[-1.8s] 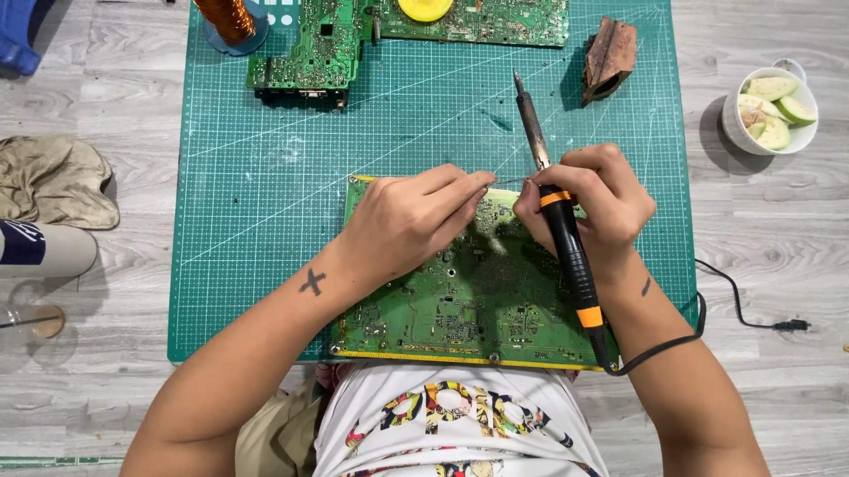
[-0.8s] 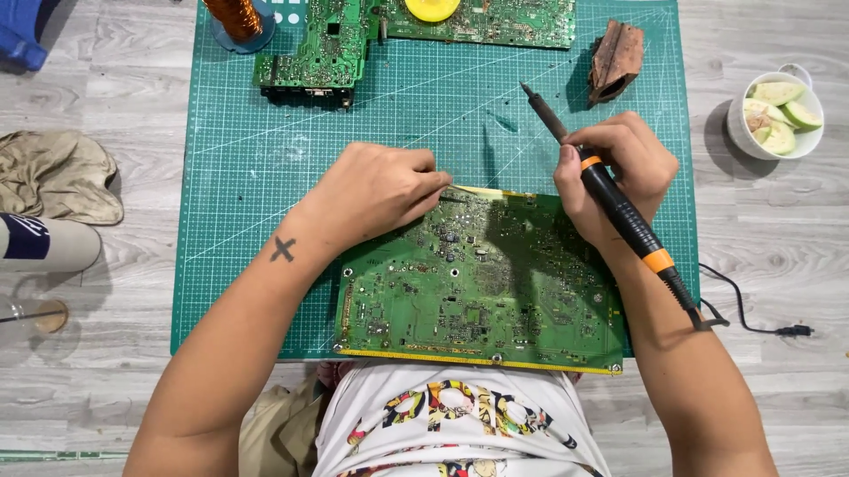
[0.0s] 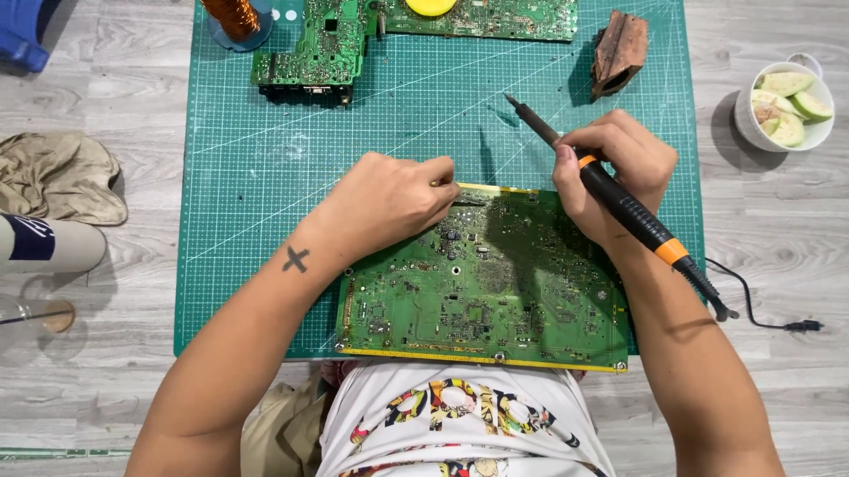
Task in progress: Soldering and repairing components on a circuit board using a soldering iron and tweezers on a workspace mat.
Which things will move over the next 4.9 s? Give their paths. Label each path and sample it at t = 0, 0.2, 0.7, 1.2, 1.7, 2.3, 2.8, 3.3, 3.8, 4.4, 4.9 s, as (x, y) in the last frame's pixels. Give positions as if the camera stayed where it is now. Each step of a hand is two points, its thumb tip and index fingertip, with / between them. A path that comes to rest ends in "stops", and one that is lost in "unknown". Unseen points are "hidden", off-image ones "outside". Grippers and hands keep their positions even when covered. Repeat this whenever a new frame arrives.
black and orange soldering iron: (613, 196) (612, 197) (671, 176) (667, 140) (653, 142) (651, 142) (642, 140) (635, 144) (635, 141) (625, 139) (660, 134)
metal tweezers: (454, 193) (455, 194) (442, 165) (435, 167) (431, 173) (435, 174) (442, 190) (439, 195) (443, 193) (442, 192) (444, 187)
left hand: (453, 188)/(442, 192) (453, 190)/(445, 191) (435, 167)/(446, 162) (428, 166)/(435, 168) (428, 171)/(423, 175) (432, 173)/(423, 177) (439, 192)/(433, 195) (441, 193)/(433, 193) (442, 194)/(427, 194) stops
right hand: (559, 138)/(558, 148) (560, 136)/(559, 149) (629, 132)/(605, 156) (652, 99)/(623, 140) (635, 103)/(603, 136) (631, 102)/(595, 135) (640, 94)/(582, 136) (640, 98)/(588, 139) (633, 96)/(586, 147) (615, 98)/(577, 152) (686, 80)/(614, 140)

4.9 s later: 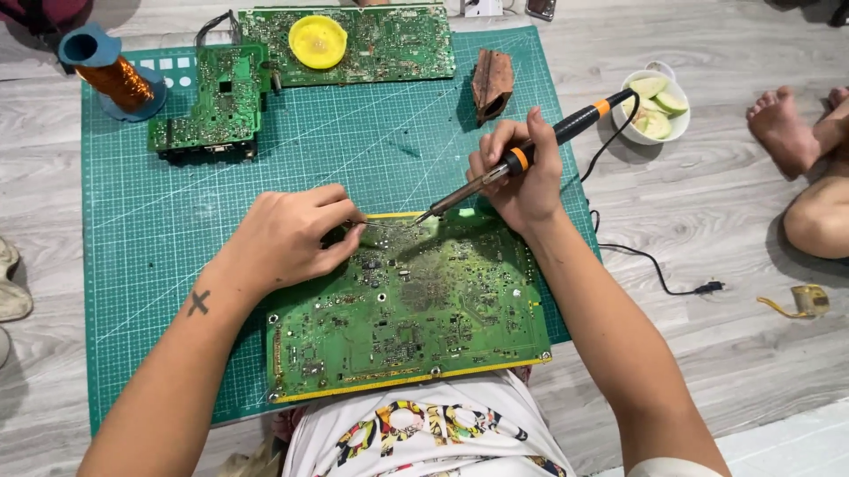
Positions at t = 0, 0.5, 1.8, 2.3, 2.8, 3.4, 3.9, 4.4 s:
black and orange soldering iron: (531, 151) (530, 149) (516, 160) stops
right hand: (538, 106)/(497, 161) (533, 112)/(496, 144) (474, 145)/(474, 177) stops

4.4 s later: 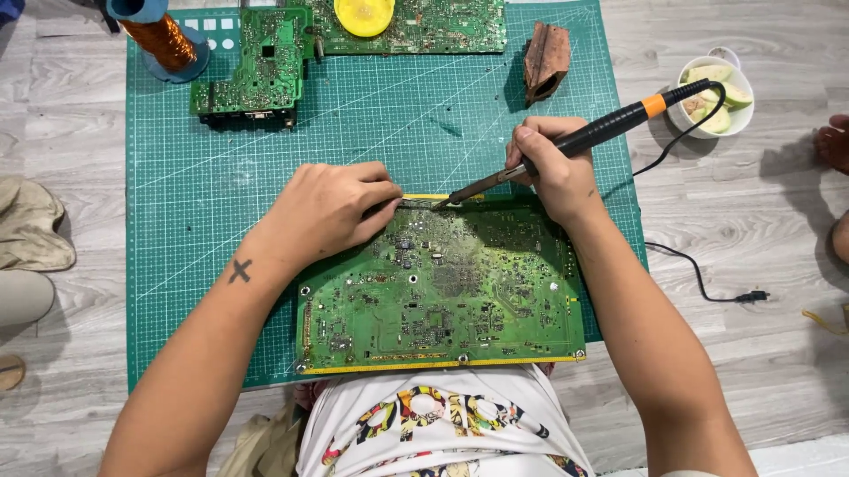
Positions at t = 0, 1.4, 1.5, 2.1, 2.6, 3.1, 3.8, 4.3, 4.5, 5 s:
black and orange soldering iron: (569, 144) (567, 150) (570, 150) (571, 153) (572, 154) (594, 144) stops
metal tweezers: (398, 200) (396, 200) (398, 200) (398, 200) (398, 199) (389, 188) (356, 151) (390, 190) (410, 205) (405, 213)
left hand: (396, 199)/(382, 205) (395, 200)/(387, 205) (395, 200)/(387, 205) (395, 200)/(388, 206) (397, 198)/(387, 209) (393, 183)/(384, 191) (354, 157)/(371, 163) (388, 179)/(381, 188) (401, 197)/(398, 205) (410, 206)/(394, 209)
right hand: (521, 125)/(519, 164) (513, 131)/(512, 171) (513, 131)/(513, 172) (512, 133)/(513, 174) (511, 134)/(512, 175) (551, 117)/(547, 157) (569, 116)/(561, 152) (567, 113)/(562, 151) (566, 115)/(560, 148) (562, 118)/(558, 152)

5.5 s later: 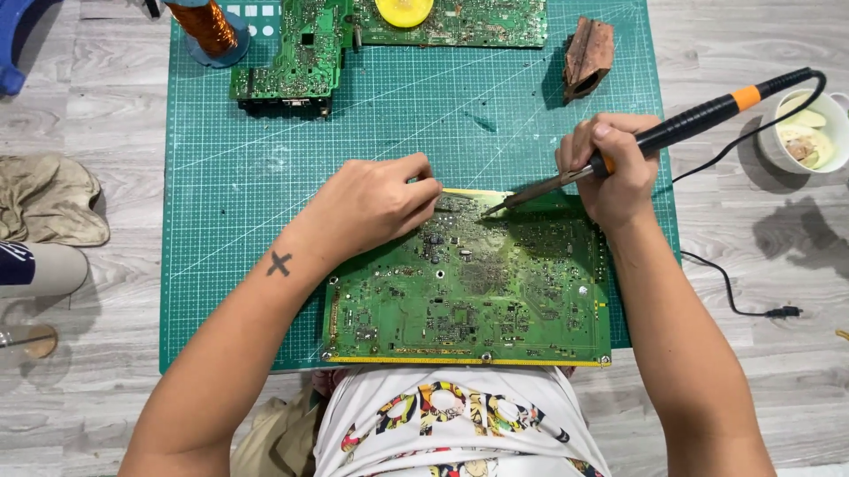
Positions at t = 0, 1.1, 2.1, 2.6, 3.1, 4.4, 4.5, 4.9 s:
black and orange soldering iron: (639, 146) (647, 142) (645, 143) (643, 144) (642, 145) (622, 133) (657, 126) (736, 114)
metal tweezers: (434, 196) (457, 197) (447, 195) (446, 196) (446, 196) (446, 193) (444, 195) (463, 129)
left hand: (438, 194)/(421, 197) (461, 198)/(441, 200) (451, 198)/(430, 199) (450, 197)/(430, 200) (448, 197)/(428, 199) (444, 192)/(428, 194) (446, 188)/(429, 190) (462, 130)/(455, 131)
right hand: (594, 131)/(588, 166) (603, 129)/(601, 162) (593, 130)/(590, 163) (592, 130)/(589, 164) (591, 128)/(588, 161) (590, 113)/(581, 147) (633, 100)/(616, 133) (777, 69)/(705, 96)

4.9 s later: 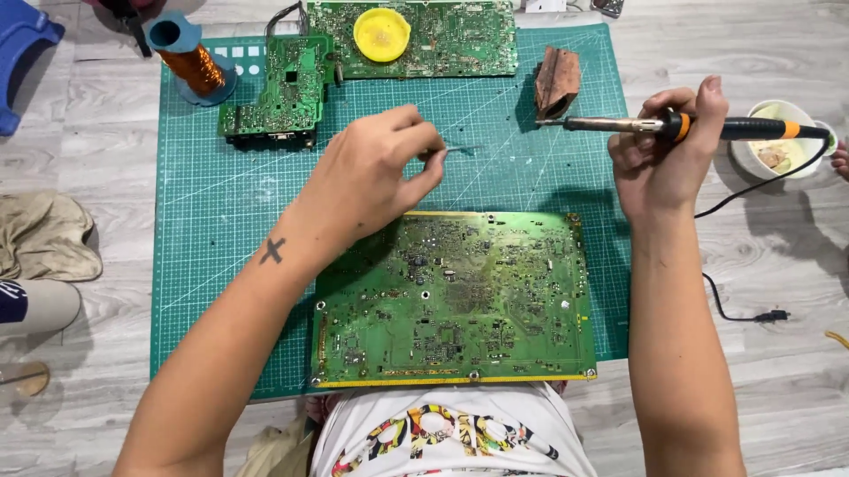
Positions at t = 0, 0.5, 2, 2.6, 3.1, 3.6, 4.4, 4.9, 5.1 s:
black and orange soldering iron: (690, 127) (635, 132) (669, 127) (695, 123) (693, 124) (667, 129) (584, 209) (622, 193) (643, 165)
metal tweezers: (435, 152) (403, 147) (449, 124) (481, 93) (480, 95) (445, 92) (420, 190) (405, 147) (401, 193)
left hand: (434, 153)/(427, 155) (400, 146)/(399, 148) (427, 112)/(424, 107) (461, 83)/(462, 75) (460, 81)/(460, 74) (435, 89)/(433, 94) (424, 197)/(434, 190) (402, 154)/(413, 150) (403, 200)/(418, 195)
right hand: (721, 85)/(660, 112) (625, 91)/(593, 127) (677, 85)/(630, 115) (713, 84)/(658, 109) (709, 85)/(656, 112) (664, 88)/(623, 123) (495, 200)/(496, 189) (538, 174)/(540, 171) (605, 131)/(603, 132)

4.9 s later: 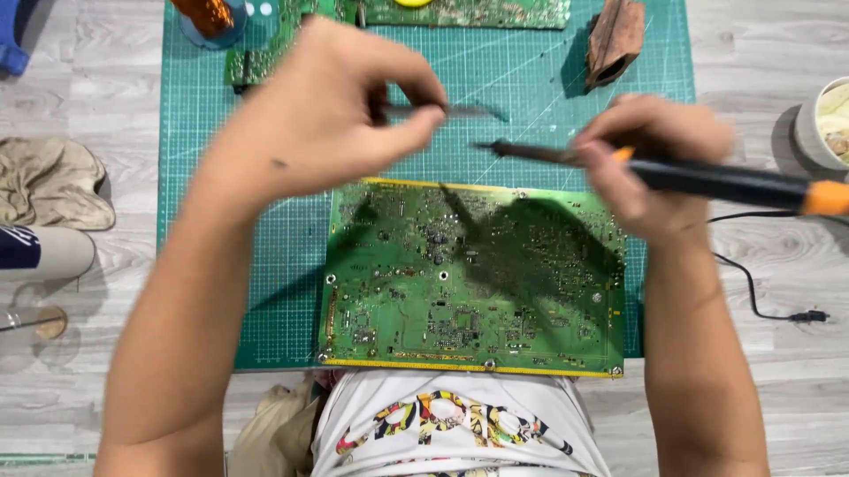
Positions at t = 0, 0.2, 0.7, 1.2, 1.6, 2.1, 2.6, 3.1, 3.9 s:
black and orange soldering iron: (683, 179) (713, 146) (738, 126) (737, 127) (732, 127) (730, 132) (721, 132) (672, 177) (636, 143)
metal tweezers: (431, 111) (423, 166) (462, 233) (461, 234) (465, 235) (441, 187) (419, 92) (478, 103) (463, 141)
left hand: (427, 120)/(440, 116) (425, 174)/(443, 168) (448, 229)/(444, 227) (442, 229)/(445, 226) (448, 232)/(449, 228) (426, 180)/(433, 179) (410, 89)/(409, 81) (488, 134)/(496, 128) (489, 168)/(494, 155)
right hand: (583, 150)/(586, 147) (670, 102)/(668, 102) (734, 79)/(726, 83) (731, 81)/(722, 85) (721, 82)/(714, 89) (718, 86)/(712, 95) (708, 90)/(705, 96) (597, 140)/(602, 139) (568, 126)/(579, 123)

